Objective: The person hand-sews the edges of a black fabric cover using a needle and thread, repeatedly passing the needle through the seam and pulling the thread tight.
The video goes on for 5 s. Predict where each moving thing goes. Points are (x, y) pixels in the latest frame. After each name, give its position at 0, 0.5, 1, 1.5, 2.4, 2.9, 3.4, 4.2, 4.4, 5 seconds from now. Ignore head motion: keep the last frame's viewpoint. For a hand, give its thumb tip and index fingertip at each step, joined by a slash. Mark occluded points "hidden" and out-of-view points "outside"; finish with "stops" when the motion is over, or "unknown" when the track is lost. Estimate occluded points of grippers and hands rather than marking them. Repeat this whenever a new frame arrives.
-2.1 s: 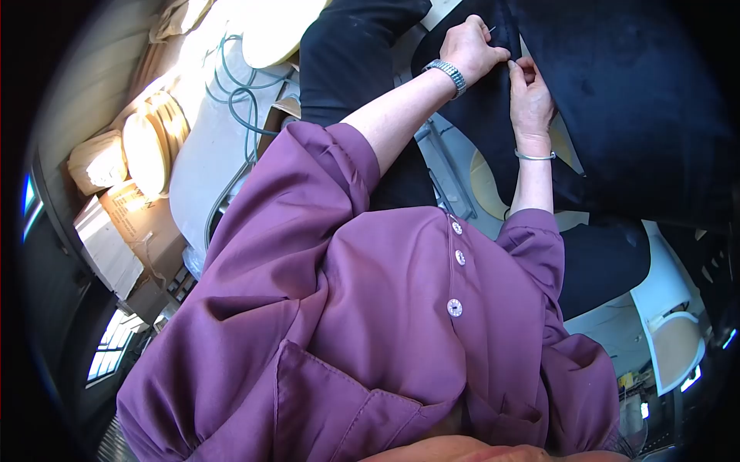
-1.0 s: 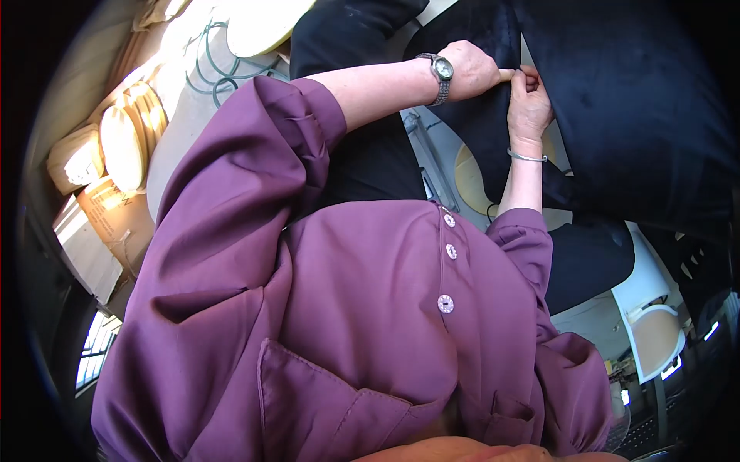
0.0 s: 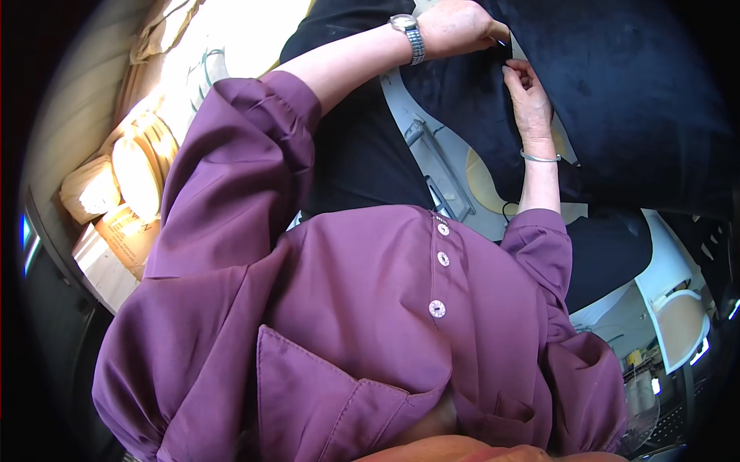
sewing needle with thread: (501, 43) (498, 47) (505, 66) (504, 67) (491, 19) (493, 37) outside (503, 41) (498, 38) hidden
left hand: (495, 45)/(489, 39) (491, 46)/(489, 39) (504, 57)/(502, 54) (498, 59)/(499, 56) (482, 23)/(474, 28) (486, 24)/(484, 22) outside (503, 40)/(509, 35) (490, 38)/(488, 43) (505, 59)/(510, 56)

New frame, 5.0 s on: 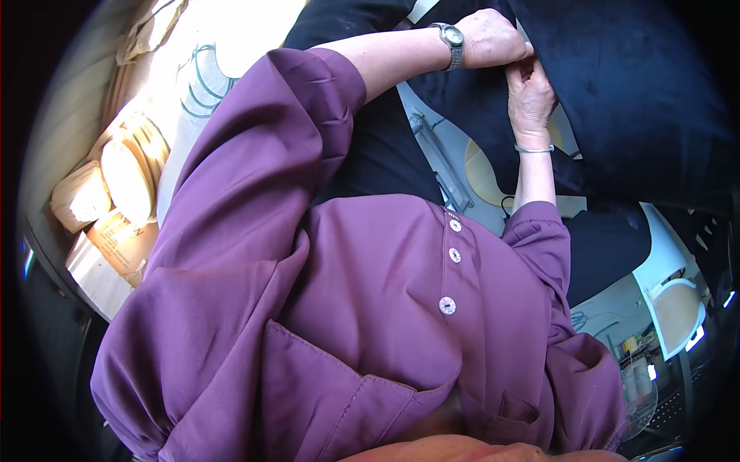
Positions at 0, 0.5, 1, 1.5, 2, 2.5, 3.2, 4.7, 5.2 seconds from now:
left hand: (512, 55)/(516, 51) (513, 50)/(505, 45) (514, 51)/(506, 46) (469, 11)/(469, 20) (500, 35)/(500, 31) (494, 19)/(496, 20) (499, 25)/(498, 24) (511, 54)/(510, 51) (516, 61)/(517, 56)
right hand: (513, 55)/(523, 52) (513, 60)/(521, 56) (512, 56)/(521, 56) (512, 62)/(513, 57) (514, 61)/(513, 58) (510, 62)/(512, 56) (510, 62)/(512, 56) (510, 73)/(513, 66) (508, 74)/(515, 65)

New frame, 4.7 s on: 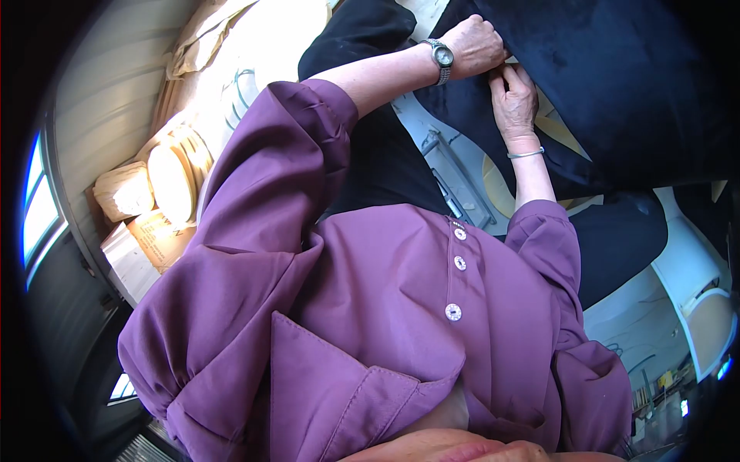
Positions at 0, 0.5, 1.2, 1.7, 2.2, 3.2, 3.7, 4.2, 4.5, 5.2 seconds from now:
left hand: (490, 53)/(489, 52) (495, 58)/(496, 54) (457, 18)/(456, 20) (477, 30)/(474, 31) (474, 28)/(477, 29) (477, 30)/(480, 33) (484, 32)/(485, 31) (475, 29)/(476, 29) (476, 33)/(478, 32) (490, 38)/(493, 35)
right hand: (491, 70)/(494, 64) (488, 71)/(494, 63) (486, 72)/(489, 59) (494, 53)/(498, 54) (492, 50)/(494, 56) (490, 48)/(496, 59) (490, 49)/(496, 60) (490, 50)/(496, 57) (490, 48)/(495, 59) (500, 43)/(495, 55)

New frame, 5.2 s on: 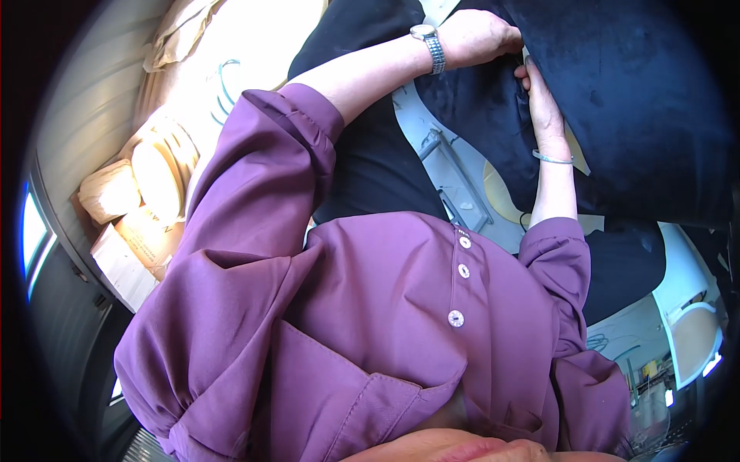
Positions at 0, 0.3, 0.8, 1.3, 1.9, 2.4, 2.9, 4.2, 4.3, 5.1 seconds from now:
left hand: (517, 49)/(519, 45) (517, 58)/(521, 49) (516, 74)/(523, 68) (530, 288)/(534, 278) (99, 134)/(100, 131) outside (502, 45)/(502, 44) (504, 42)/(502, 43) (505, 43)/(501, 41) (510, 47)/(520, 42)
right hand: (528, 57)/(519, 68) (527, 69)/(521, 70) (524, 91)/(524, 82) (513, 70)/(518, 75) (522, 90)/(519, 74) (520, 70)/(526, 77) (508, 70)/(520, 85) (511, 64)/(524, 87) (513, 65)/(523, 88) (520, 76)/(522, 77)

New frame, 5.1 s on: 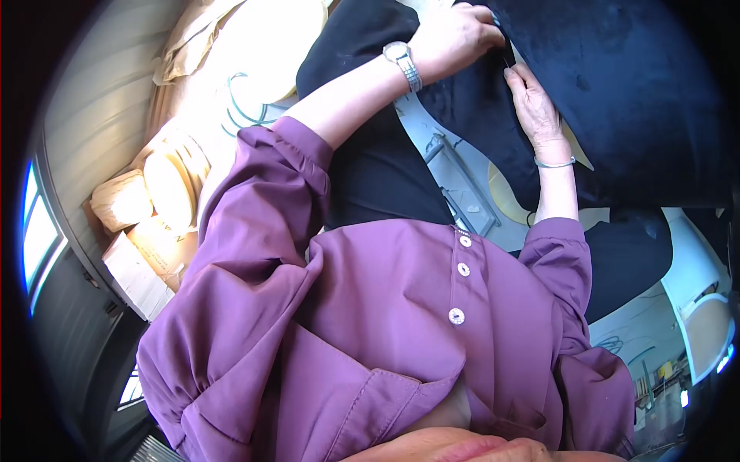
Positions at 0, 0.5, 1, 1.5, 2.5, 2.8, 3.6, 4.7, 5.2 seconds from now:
sewing needle with thread: (505, 59) (498, 62) (506, 51) (500, 49) (501, 52) (505, 52) (498, 49) stops
left hand: (494, 43)/(503, 37) (493, 49)/(497, 50) (489, 44)/(499, 43) (485, 38)/(492, 43) (494, 43)/(500, 45) (498, 45)/(504, 39) (484, 37)/(493, 42) stops

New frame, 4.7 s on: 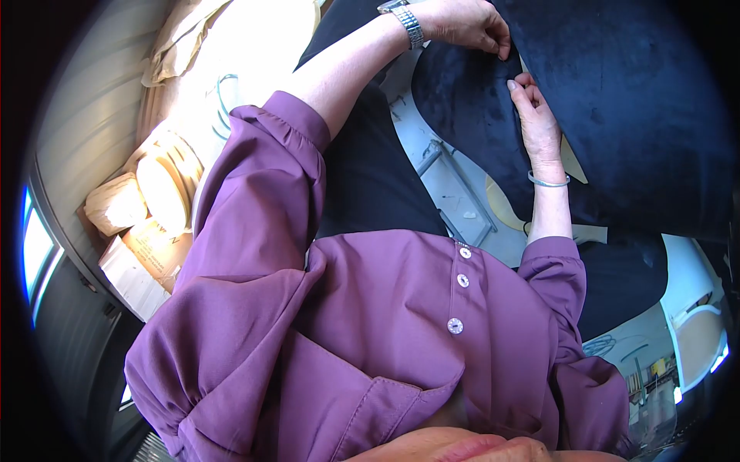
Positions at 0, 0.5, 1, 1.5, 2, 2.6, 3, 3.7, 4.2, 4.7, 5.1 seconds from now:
sewing needle with thread: (504, 60) (505, 60) (507, 64) (505, 63) (509, 67) (514, 67) hidden hidden hidden (507, 76) (503, 72)
left hand: (492, 48)/(500, 54) (488, 48)/(500, 54) (498, 50)/(501, 56) (497, 49)/(502, 55) (502, 53)/(504, 54) (502, 55)/(510, 53) (482, 55)/(494, 48) (134, 351)/(142, 363) (140, 150)/(138, 144) (490, 75)/(489, 78) (495, 64)/(500, 63)
right hand: (511, 81)/(516, 82) (511, 81)/(517, 81) (511, 82)/(516, 81) (510, 82)/(515, 80) (511, 83)/(514, 75) (509, 82)/(514, 75) (520, 91)/(523, 89) (510, 122)/(510, 92) (514, 125)/(522, 103) (506, 95)/(521, 92) (505, 85)/(517, 97)

